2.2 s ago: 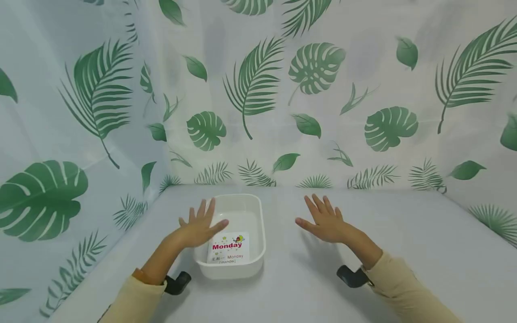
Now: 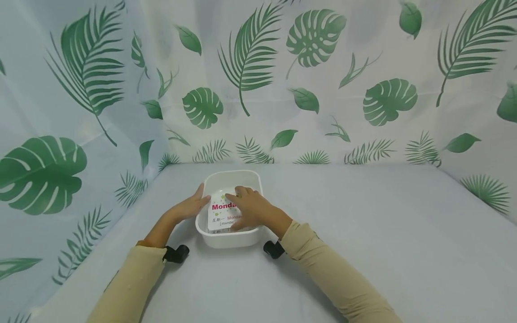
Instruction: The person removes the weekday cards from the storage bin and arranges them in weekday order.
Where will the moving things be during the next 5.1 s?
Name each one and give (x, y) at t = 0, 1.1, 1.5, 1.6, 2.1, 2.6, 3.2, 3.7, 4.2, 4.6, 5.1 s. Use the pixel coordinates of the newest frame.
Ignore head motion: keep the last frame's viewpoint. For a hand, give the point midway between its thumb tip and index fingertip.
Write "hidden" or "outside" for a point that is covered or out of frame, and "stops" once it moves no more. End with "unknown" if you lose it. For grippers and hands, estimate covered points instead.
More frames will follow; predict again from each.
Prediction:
Monday flashcard: (225, 211) (263, 180) (280, 181) (280, 184) (278, 193) (276, 198) (274, 202) (273, 202) (272, 201) (268, 203) (268, 203)
right hand: (237, 211) (276, 181) (291, 183) (291, 186) (290, 194) (288, 200) (287, 204) (287, 204) (285, 196) (238, 192) (235, 217)

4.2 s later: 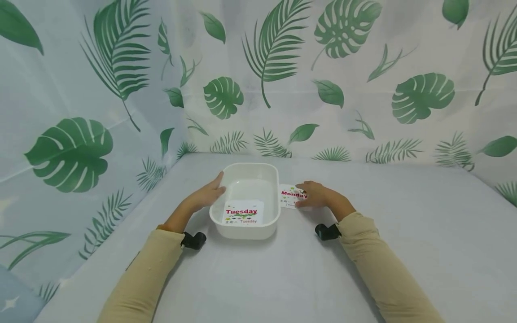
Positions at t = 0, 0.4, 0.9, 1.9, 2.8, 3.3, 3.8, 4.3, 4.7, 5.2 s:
Tuesday flashcard: (242, 214) (242, 214) (241, 214) (240, 213) (245, 197) (261, 181) (311, 179) (329, 191) (332, 199) (330, 201)
right hand: (304, 193) (257, 185) (252, 210) (249, 212) (258, 196) (274, 183) (322, 182) (340, 191) (343, 199) (341, 202)

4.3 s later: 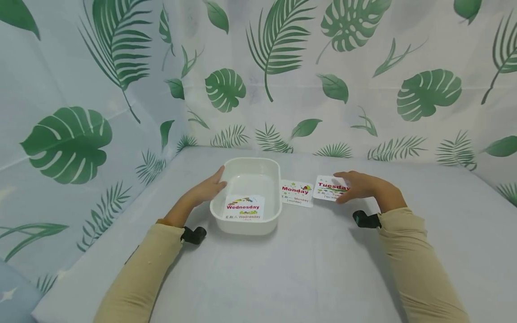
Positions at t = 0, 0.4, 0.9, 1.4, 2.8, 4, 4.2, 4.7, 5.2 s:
Tuesday flashcard: (332, 188) (334, 196) (332, 198) (331, 200) (336, 200) stops
Wednesday flashcard: (244, 208) (244, 208) (244, 208) (244, 208) (244, 208) (242, 208) (239, 202) (251, 190) (316, 182)
right hand: (342, 188) (345, 197) (343, 199) (345, 197) (257, 187) (253, 205) (250, 202) (264, 190) (329, 184)

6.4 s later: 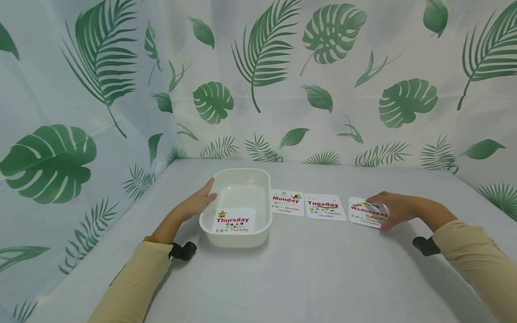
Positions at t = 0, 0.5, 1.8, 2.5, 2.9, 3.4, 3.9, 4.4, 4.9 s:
Thursday flashcard: (233, 221) (233, 221) (233, 221) (233, 221) (232, 222) (232, 220) (234, 204) (247, 193) (275, 204)
right hand: (378, 217) (384, 215) (368, 204) (254, 204) (246, 218) (244, 218) (250, 203) (264, 193) (291, 204)

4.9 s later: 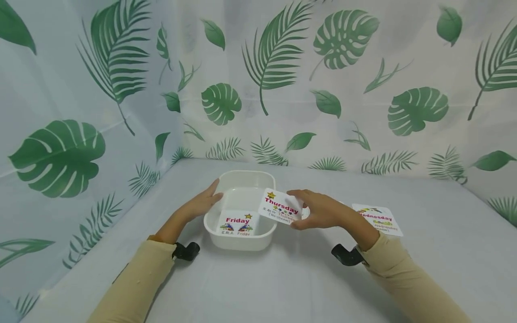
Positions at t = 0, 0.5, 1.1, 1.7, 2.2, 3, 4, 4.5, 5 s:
Thursday flashcard: (280, 207) (299, 213) (293, 234) (290, 240) stops
right hand: (297, 208) (315, 216) (309, 235) (306, 245) (310, 245) (265, 198) (249, 218) stops

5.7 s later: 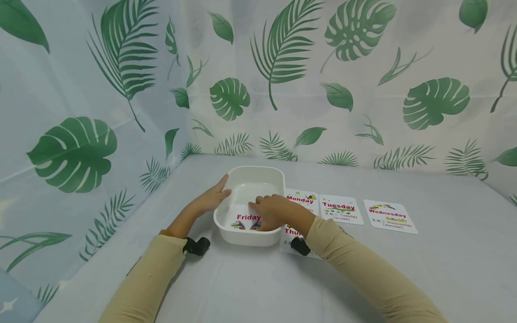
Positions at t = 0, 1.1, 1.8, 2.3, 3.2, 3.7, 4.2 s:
Friday flashcard: (249, 219) (251, 216) (267, 187) (335, 216) (353, 241) stops
right hand: (260, 217) (260, 218) (279, 190) (344, 218) (363, 243) (361, 249) (361, 247)

